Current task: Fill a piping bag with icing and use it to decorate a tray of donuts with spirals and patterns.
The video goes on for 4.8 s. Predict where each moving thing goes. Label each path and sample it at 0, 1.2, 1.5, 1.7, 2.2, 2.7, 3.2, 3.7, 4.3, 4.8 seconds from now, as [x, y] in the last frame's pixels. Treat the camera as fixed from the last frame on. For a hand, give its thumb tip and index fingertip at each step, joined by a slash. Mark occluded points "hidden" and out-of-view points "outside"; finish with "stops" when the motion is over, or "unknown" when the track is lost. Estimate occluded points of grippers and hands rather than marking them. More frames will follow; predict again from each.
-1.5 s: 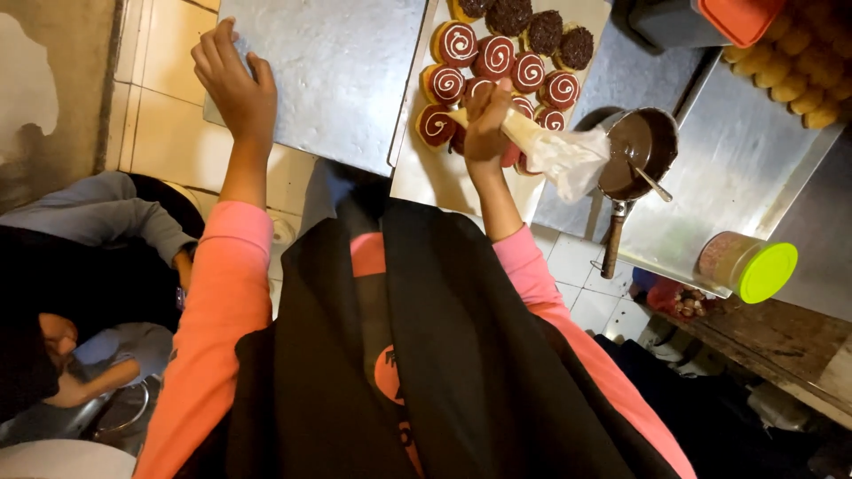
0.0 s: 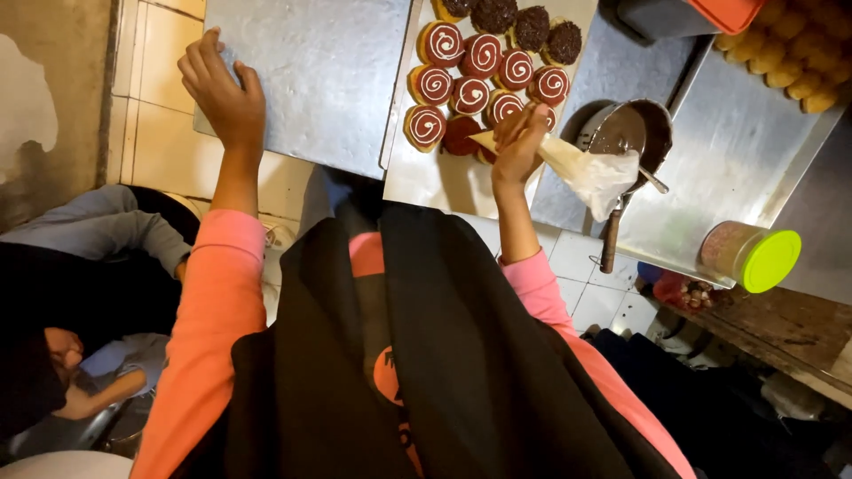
piping bag of white icing: [572, 164] [568, 176] [541, 164] [554, 145] [596, 154] [590, 170] [587, 176] [597, 180] [597, 157] [590, 184]
right hand: [546, 107]/[520, 135] [537, 116]/[516, 142] [506, 106]/[489, 135] [519, 84]/[499, 112] [581, 102]/[546, 126] [568, 117]/[550, 137] [564, 124]/[544, 143] [579, 126]/[562, 143] [572, 100]/[553, 112] [568, 132]/[549, 152]

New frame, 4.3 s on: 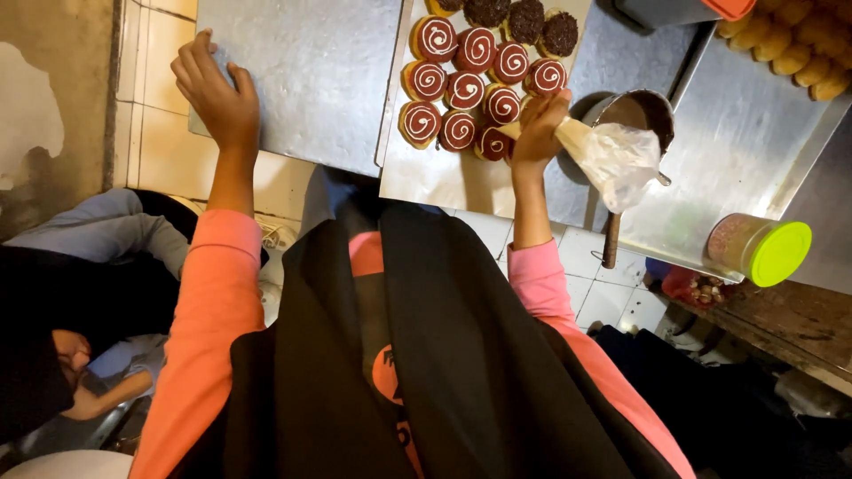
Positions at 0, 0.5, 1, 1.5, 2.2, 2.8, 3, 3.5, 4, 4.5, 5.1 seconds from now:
piping bag of white icing: [594, 149] [587, 177] [598, 160] [595, 155] [589, 177] [618, 175] [625, 182] [625, 181] [623, 170] [604, 183] [632, 174]
right hand: [567, 91]/[548, 104] [564, 124]/[546, 145] [581, 114]/[547, 141] [560, 106]/[543, 122] [566, 125]/[545, 150] [634, 138]/[596, 160] [634, 141]/[598, 157] [626, 135]/[595, 148] [611, 121]/[602, 114] [590, 130]/[572, 146] [622, 122]/[608, 125]

